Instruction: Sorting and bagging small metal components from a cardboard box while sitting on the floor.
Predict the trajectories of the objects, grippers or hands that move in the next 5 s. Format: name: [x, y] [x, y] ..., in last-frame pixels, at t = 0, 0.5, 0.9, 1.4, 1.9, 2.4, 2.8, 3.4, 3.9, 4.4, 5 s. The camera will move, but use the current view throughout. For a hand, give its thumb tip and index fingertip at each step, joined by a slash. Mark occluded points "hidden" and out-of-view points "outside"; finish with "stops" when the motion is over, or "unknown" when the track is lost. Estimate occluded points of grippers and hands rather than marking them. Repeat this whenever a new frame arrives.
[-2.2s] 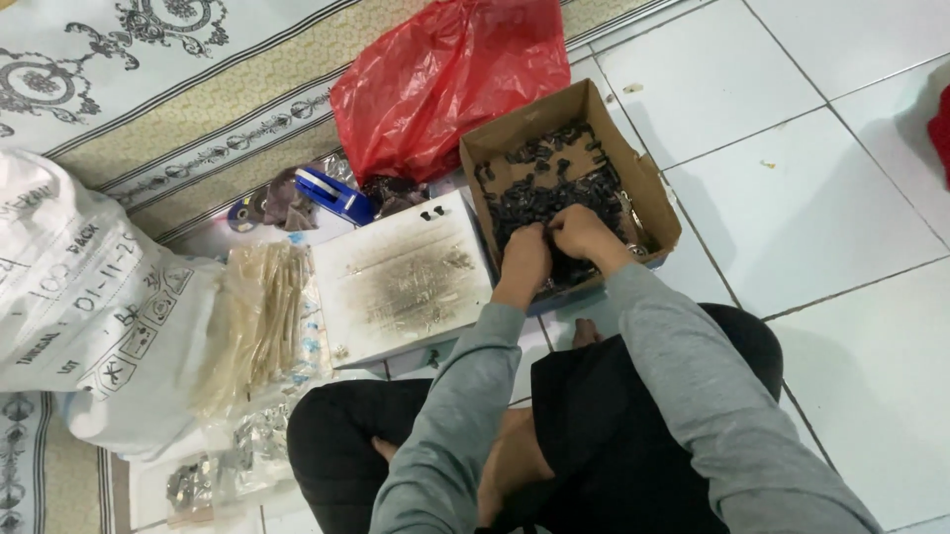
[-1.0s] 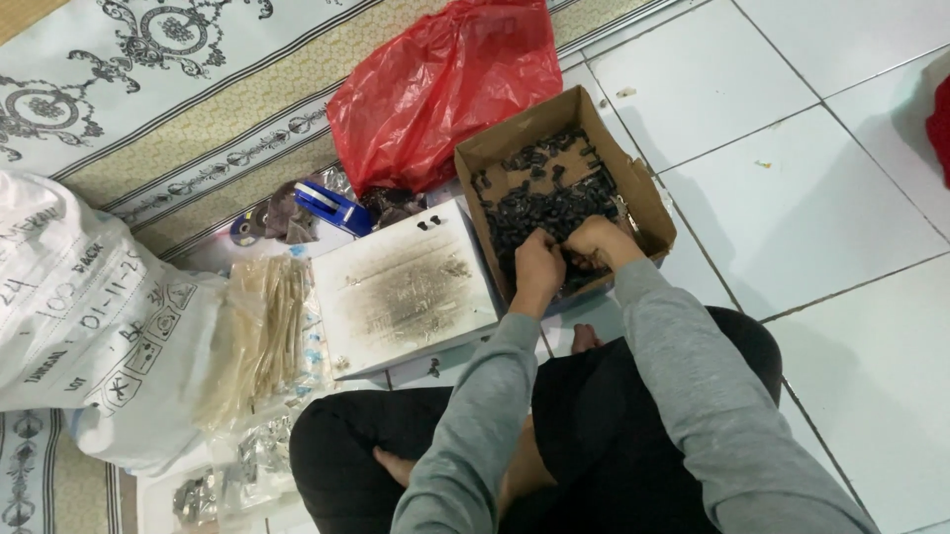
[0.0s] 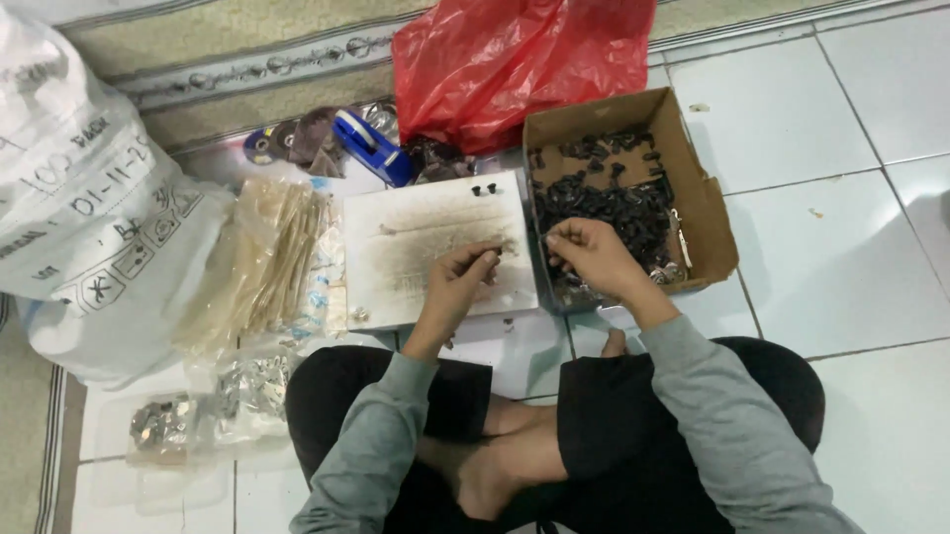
small black bolt-shaped part: [494, 252] [476, 248] [483, 246] [487, 251] [484, 242] [450, 187] [456, 189] [460, 188] stops
left hand: [492, 254]/[498, 247] [463, 253]/[466, 242] [472, 250]/[474, 241] [477, 255]/[480, 245] [477, 246]/[478, 235] [453, 222]/[429, 195] [463, 221]/[441, 191] [467, 223]/[445, 191] [467, 221]/[443, 193] [499, 244]/[494, 222] [589, 236]/[587, 237]
right hand: [554, 243]/[549, 242] [491, 248]/[487, 249] [489, 247]/[487, 249] [495, 254]/[491, 255] [484, 248]/[488, 241] [446, 187]/[446, 183] [457, 191]/[454, 186] [461, 195]/[452, 183] [472, 189]/[462, 172] [632, 258]/[637, 244] [617, 247]/[612, 234]

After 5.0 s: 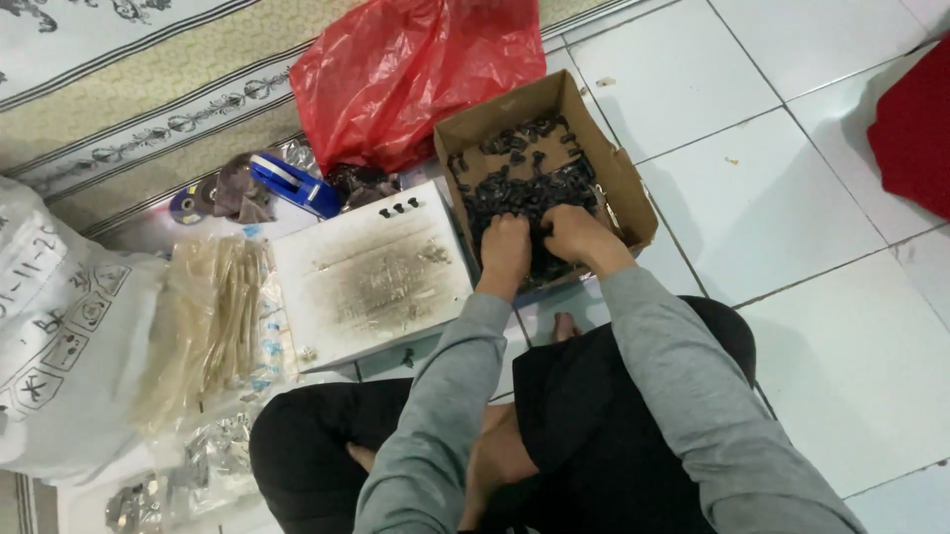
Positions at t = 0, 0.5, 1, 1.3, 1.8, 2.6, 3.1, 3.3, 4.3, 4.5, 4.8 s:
left hand: [518, 230]/[517, 232] [533, 231]/[538, 226] [538, 242]/[542, 236] [536, 237]/[542, 227] [405, 270]/[412, 264] [398, 272]/[403, 265] [400, 274]/[403, 265] [399, 272]/[403, 262] [401, 272]/[402, 263] [397, 274]/[400, 266] [384, 272]/[387, 262]
right hand: [548, 235]/[543, 223] [547, 224]/[545, 221] [560, 225]/[562, 233] [572, 222]/[571, 232] [499, 225]/[499, 227] [419, 263]/[415, 264] [419, 265]/[417, 267] [419, 266]/[419, 269] [423, 259]/[421, 259] [419, 264]/[418, 263] [405, 266]/[407, 260]

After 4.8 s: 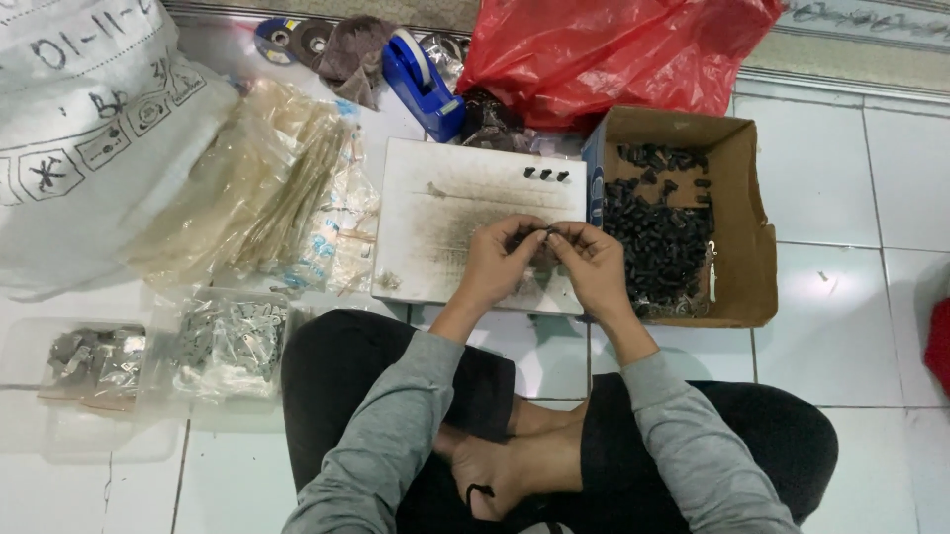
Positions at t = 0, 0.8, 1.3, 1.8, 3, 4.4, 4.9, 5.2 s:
small black bolt-shaped part: [548, 230] [509, 161] [519, 170] stops
left hand: [540, 235]/[545, 226] [524, 206]/[495, 161] [523, 204]/[492, 160] [568, 256]/[560, 273] [649, 261]/[650, 259] [651, 272]/[652, 265] [651, 277]/[659, 270] [649, 277]/[650, 267]
right hand: [551, 238]/[551, 232] [510, 163]/[511, 154] [515, 161]/[515, 140] [695, 267]/[698, 250] [673, 279]/[666, 267] [680, 279]/[671, 272] [676, 276]/[666, 275] [666, 274]/[657, 275]

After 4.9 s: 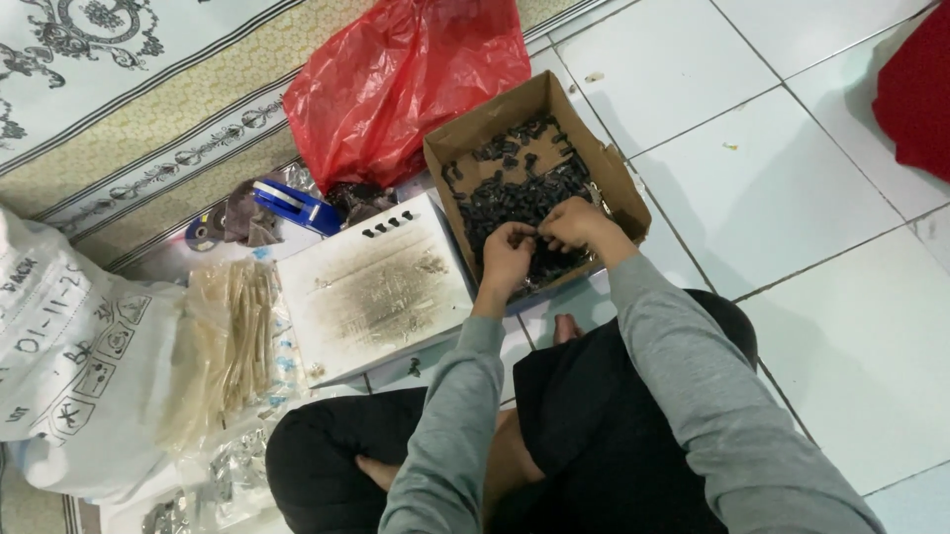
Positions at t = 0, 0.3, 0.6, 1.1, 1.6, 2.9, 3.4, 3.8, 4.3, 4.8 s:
small black bolt-shaped part: hidden hidden hidden hidden [421, 273] [412, 277] [416, 271] [411, 273] [407, 265] [351, 232]
left hand: [528, 242]/[533, 232] [530, 242]/[531, 232] [534, 245]/[541, 240] [524, 245]/[529, 241] [413, 279]/[422, 275] [391, 285]/[393, 276] [391, 283]/[392, 274] [385, 285]/[385, 276] [382, 280]/[381, 271] [348, 271]/[317, 253]
right hand: [543, 230]/[545, 231] [540, 232]/[542, 235] [552, 229]/[553, 237] [553, 223]/[559, 239] [505, 230]/[507, 229] [393, 278]/[391, 279] [403, 275]/[401, 277] [399, 278]/[395, 281] [391, 276]/[390, 271] [333, 240]/[331, 234]

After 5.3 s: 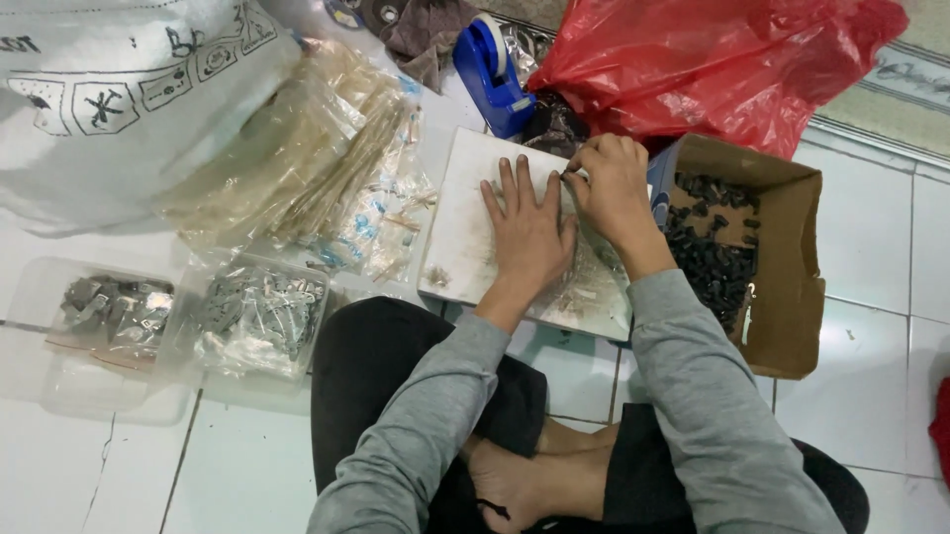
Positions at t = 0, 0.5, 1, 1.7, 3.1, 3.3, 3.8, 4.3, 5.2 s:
left hand: [574, 219]/[555, 175] [575, 221]/[559, 174] [575, 207]/[563, 186] [722, 371]/[732, 369] [725, 326]/[723, 310] [736, 333]/[739, 325] [713, 335]/[720, 323] [695, 324]/[695, 316] [744, 331]/[741, 327]
right hand: [568, 178]/[574, 171] [570, 184]/[574, 167] [681, 177]/[679, 172] [706, 351]/[707, 338] [718, 328]/[712, 315] [734, 326]/[723, 313] [720, 324]/[707, 319] [719, 324]/[709, 319] [736, 323]/[724, 318]

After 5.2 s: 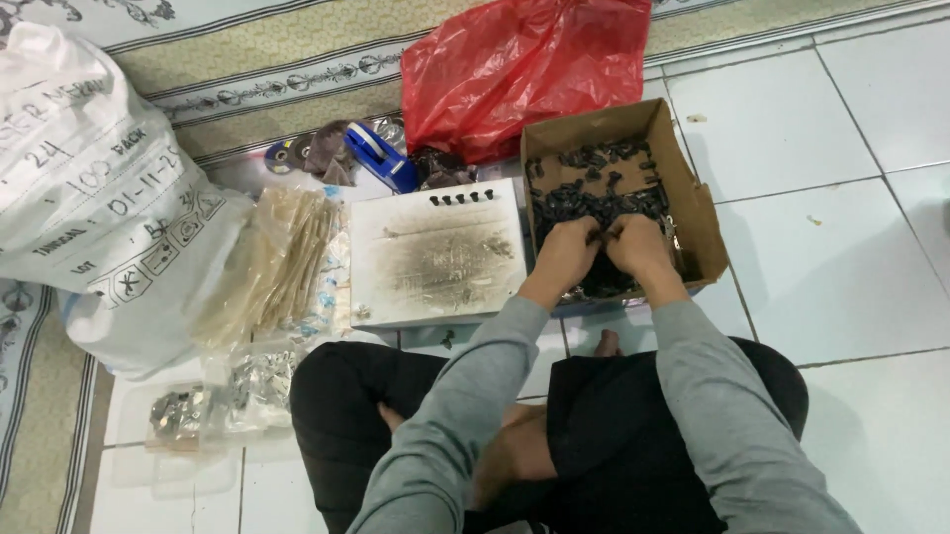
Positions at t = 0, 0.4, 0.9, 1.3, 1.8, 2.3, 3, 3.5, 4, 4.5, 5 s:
small black bolt-shaped part: [600, 234] [464, 247] [448, 250] [459, 246] [461, 250] [459, 242] [403, 198] stops
left hand: [594, 239]/[597, 236] [464, 257]/[467, 246] [444, 256]/[448, 248] [455, 250]/[459, 243] [456, 255]/[460, 246] [454, 248]/[458, 238] [393, 226]/[374, 199] [414, 223]/[391, 199] [416, 222]/[394, 199] [398, 214]/[400, 236] [463, 257]/[442, 223]
right hand: [615, 235]/[612, 235] [548, 236]/[545, 239] [463, 245]/[463, 246] [465, 245]/[465, 247] [468, 252]/[468, 253] [466, 246]/[462, 245] [409, 199]/[409, 193] [416, 196]/[413, 190] [413, 193]/[407, 182] [450, 162]/[450, 148] [570, 252]/[593, 216]

